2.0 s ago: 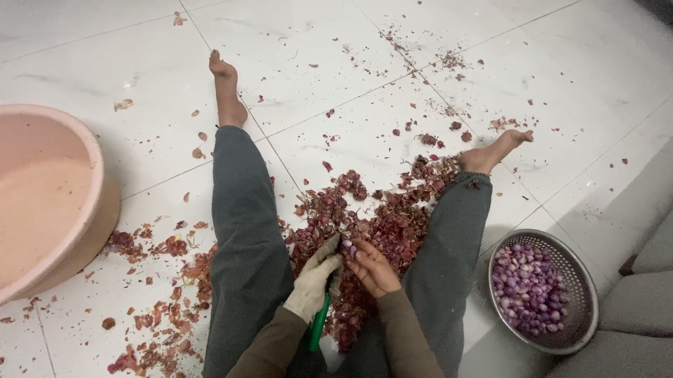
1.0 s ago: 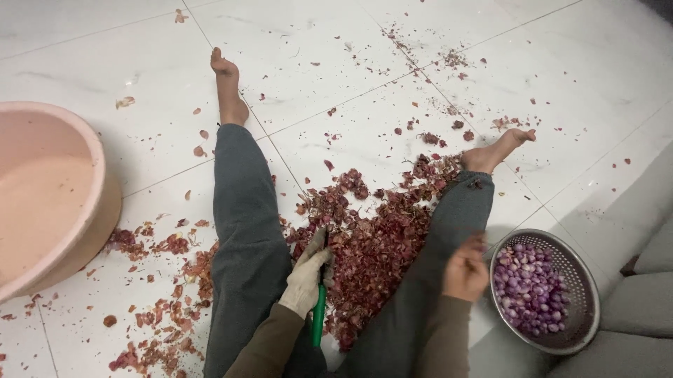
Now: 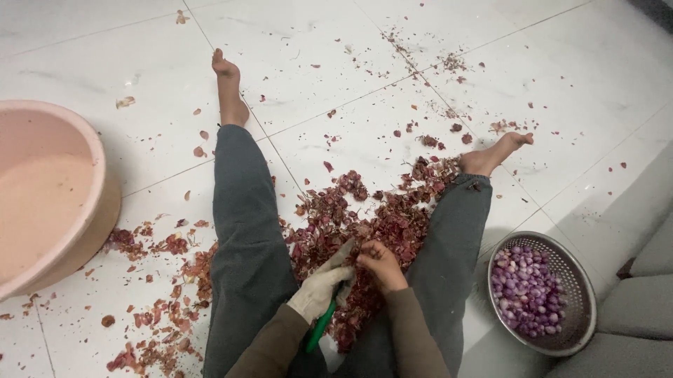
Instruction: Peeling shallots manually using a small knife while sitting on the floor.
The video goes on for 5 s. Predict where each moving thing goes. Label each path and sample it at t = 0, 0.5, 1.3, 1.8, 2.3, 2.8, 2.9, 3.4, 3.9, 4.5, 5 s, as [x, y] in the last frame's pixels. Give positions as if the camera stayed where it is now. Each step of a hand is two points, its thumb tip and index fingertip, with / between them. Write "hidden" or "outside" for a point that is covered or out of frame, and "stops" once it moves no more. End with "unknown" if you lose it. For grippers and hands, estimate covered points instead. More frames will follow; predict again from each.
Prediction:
left hand: [348, 270]/[353, 242] [326, 249]/[332, 250] [345, 263]/[350, 245] [340, 260]/[339, 236] [343, 264]/[345, 241] [353, 270]/[352, 246] [346, 264]/[346, 244] [354, 268]/[357, 248] [353, 268]/[355, 246] [347, 265]/[354, 246] [354, 273]/[360, 249]

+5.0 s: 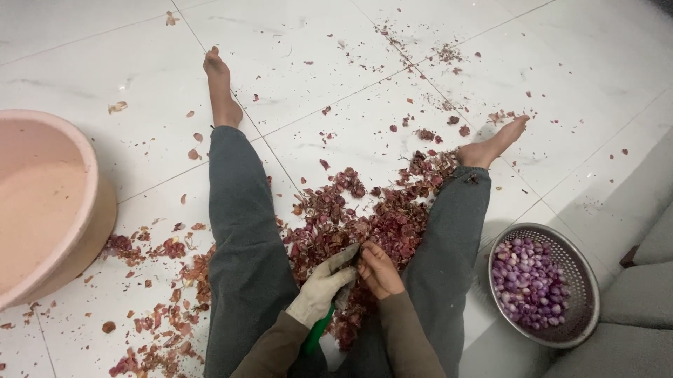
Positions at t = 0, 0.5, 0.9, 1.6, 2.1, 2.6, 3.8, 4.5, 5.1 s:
green-handled knife: [334, 299] [327, 293] [332, 299] [332, 298] [330, 296] [335, 301] [327, 285] stops
small purple shallot: hidden hidden hidden hidden hidden hidden hidden [353, 220] [348, 236]
left hand: [351, 271]/[356, 247] [339, 261]/[338, 236] [350, 272]/[354, 243] [347, 271]/[351, 241] [342, 268]/[344, 239] [352, 276]/[356, 248] [335, 268]/[327, 231] [330, 255]/[328, 229] [341, 263]/[340, 234]
right hand: [364, 251]/[363, 244] [361, 254]/[358, 241] [365, 253]/[362, 243] [363, 253]/[360, 241] [364, 254]/[362, 241] [365, 252]/[364, 243] [392, 230]/[393, 221] [353, 226]/[349, 217] [349, 244]/[347, 236]

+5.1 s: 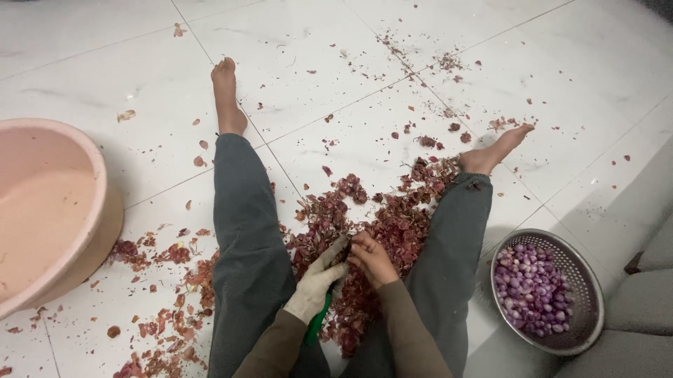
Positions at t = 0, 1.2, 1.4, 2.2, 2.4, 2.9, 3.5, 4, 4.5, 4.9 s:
small purple shallot: hidden hidden hidden hidden hidden hidden hidden [350, 225] [348, 241] [350, 246]
left hand: [343, 267]/[342, 239] [343, 270]/[343, 241] [347, 270]/[346, 247] [339, 268]/[341, 244] [349, 278]/[352, 245] [344, 271]/[346, 244] [334, 263]/[332, 238] [329, 261]/[324, 235] [342, 267]/[342, 237] [341, 264]/[342, 244]
right hand: [352, 249]/[350, 240] [357, 255]/[356, 243] [356, 255]/[354, 246] [362, 253]/[358, 238] [362, 253]/[359, 241] [360, 255]/[358, 237] [457, 245]/[458, 232] [351, 229]/[352, 221] [353, 244]/[353, 238] [356, 251]/[356, 245]

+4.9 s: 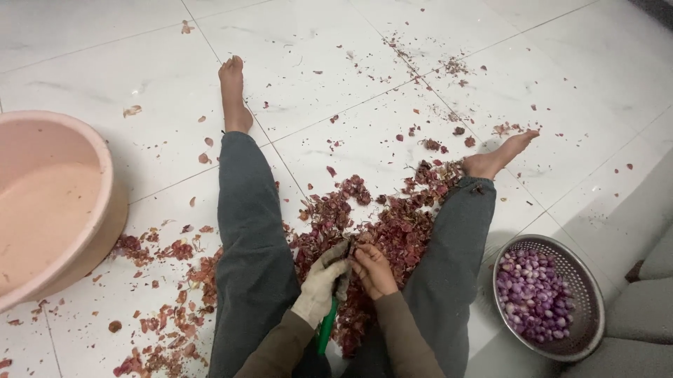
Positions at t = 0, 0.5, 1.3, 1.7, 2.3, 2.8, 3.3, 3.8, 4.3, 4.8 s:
left hand: [346, 265]/[347, 245] [347, 267]/[351, 246] [351, 276]/[355, 253] [354, 281]/[355, 250] [346, 273]/[351, 246] [347, 269]/[351, 249] [354, 279]/[355, 251] [354, 278]/[356, 250] [354, 280]/[356, 250] [342, 267]/[351, 249]

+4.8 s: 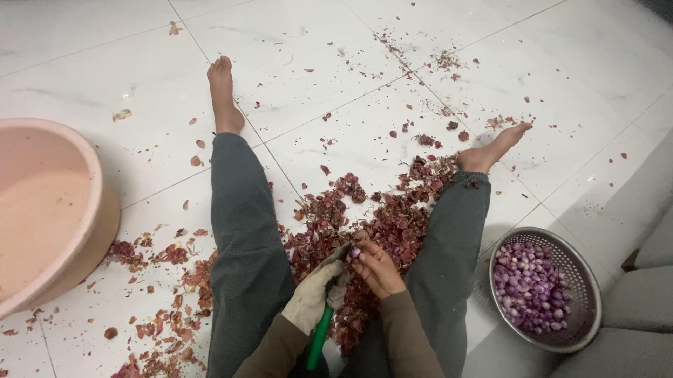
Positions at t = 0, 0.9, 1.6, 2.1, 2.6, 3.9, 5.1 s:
green-handled knife: [330, 303] [328, 302] [330, 304] [328, 301] [327, 300] [325, 299] [319, 286]
left hand: [337, 265]/[346, 248] [339, 268]/[345, 245] [343, 272]/[348, 248] [342, 272]/[340, 241] [341, 268]/[340, 247] [331, 262]/[334, 240] [316, 257]/[326, 255]
right hand: [360, 256]/[358, 243] [361, 257]/[358, 243] [361, 256]/[358, 244] [361, 256]/[359, 243] [355, 261]/[350, 249] [364, 255]/[358, 240] [352, 228]/[346, 218]

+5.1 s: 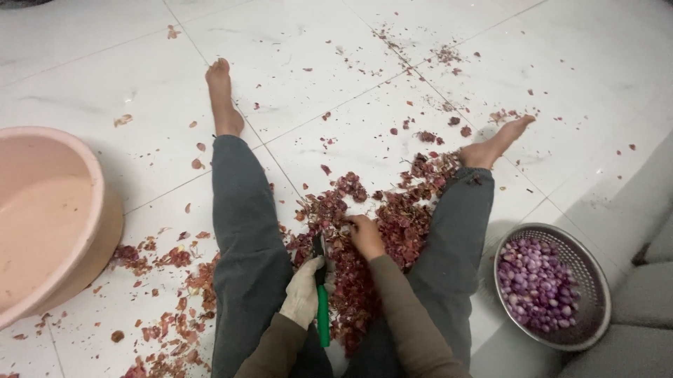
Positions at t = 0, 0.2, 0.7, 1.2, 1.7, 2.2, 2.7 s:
green-handled knife: [321, 288] [321, 287] [326, 295] [326, 303] [330, 304] stops
small purple shallot: hidden [338, 216] [349, 241] [351, 251] [359, 258] [352, 257] [352, 258]
left hand: [317, 259]/[326, 256] [314, 256]/[325, 258] [338, 270]/[333, 233] [337, 266]/[344, 257] [351, 280]/[353, 249] [337, 265]/[341, 253] [338, 266]/[342, 252]
right hand: [353, 228]/[347, 217] [342, 228]/[336, 214] [358, 252]/[354, 235] [359, 260]/[354, 246] [363, 260]/[361, 251] [359, 262]/[351, 249] [358, 262]/[356, 247]

